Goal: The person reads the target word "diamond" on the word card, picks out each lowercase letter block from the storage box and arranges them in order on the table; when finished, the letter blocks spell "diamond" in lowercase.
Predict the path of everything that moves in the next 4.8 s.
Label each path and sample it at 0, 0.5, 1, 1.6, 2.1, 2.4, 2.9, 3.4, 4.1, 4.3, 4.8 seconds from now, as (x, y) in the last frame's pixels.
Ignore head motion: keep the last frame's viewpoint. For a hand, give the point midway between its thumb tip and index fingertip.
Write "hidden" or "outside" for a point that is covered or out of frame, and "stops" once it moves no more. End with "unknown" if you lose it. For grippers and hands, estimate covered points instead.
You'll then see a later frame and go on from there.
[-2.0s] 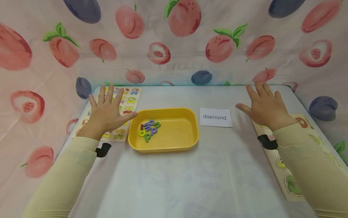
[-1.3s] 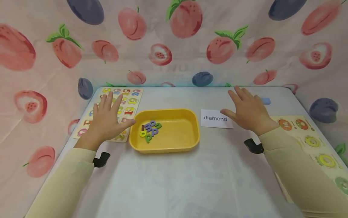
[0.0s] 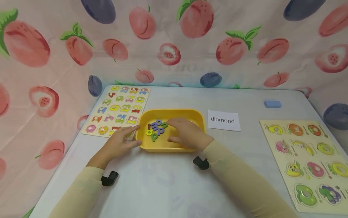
green letter d block: (154, 137) (154, 137) (154, 138) (156, 140) (156, 139) (157, 138) (159, 135) (160, 133) (166, 133) (168, 134) (170, 132)
right hand: (168, 131) (157, 136) (155, 138) (155, 139) (156, 140) (158, 139) (158, 136) (156, 133) (165, 132) (166, 133) (171, 131)

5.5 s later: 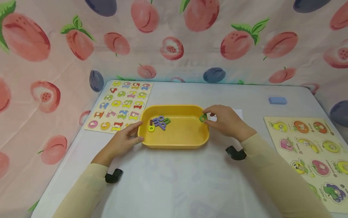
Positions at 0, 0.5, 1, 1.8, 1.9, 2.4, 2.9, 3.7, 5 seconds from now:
green letter d block: (203, 118) (217, 120) (217, 126) (214, 126) stops
right hand: (204, 118) (218, 120) (218, 125) (215, 125) (215, 126) (214, 116) (185, 122) (156, 129) (152, 131)

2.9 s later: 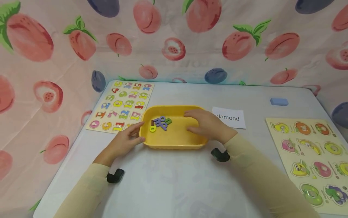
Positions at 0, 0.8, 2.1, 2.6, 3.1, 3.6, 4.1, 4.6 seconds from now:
dark red letter i block: (152, 123) (152, 123) hidden hidden (153, 130) (157, 131) (166, 127) (189, 119)
right hand: (187, 122) (157, 130) (154, 131) (154, 132) (154, 133) (156, 134) (165, 128) (188, 122)

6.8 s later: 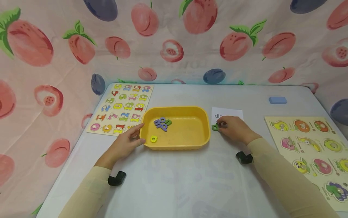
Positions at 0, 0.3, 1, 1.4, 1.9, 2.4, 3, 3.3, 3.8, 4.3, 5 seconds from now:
right hand: (219, 126) (218, 126) (219, 126) (220, 125) (226, 127) (228, 127) (220, 126) (220, 127) (220, 119) (193, 121) (162, 132)

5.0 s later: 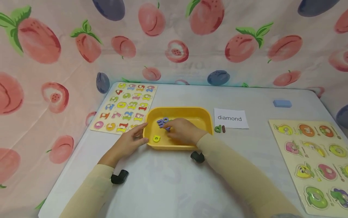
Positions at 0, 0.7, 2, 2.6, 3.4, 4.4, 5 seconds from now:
yellow letter a block: (157, 139) (157, 139) (158, 135) (158, 132) (178, 125) (218, 116) (231, 124)
right hand: (166, 132) (156, 135) (159, 135) (159, 132) (179, 125) (220, 116) (232, 123)

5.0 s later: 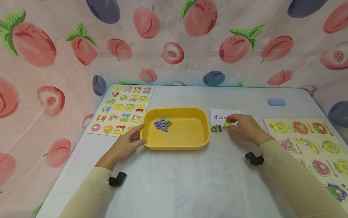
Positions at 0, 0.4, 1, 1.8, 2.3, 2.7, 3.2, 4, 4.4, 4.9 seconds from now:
right hand: (228, 122) (227, 126) (225, 127) (225, 129) (226, 128) (226, 127) (225, 128) (211, 112) (187, 119) (165, 128)

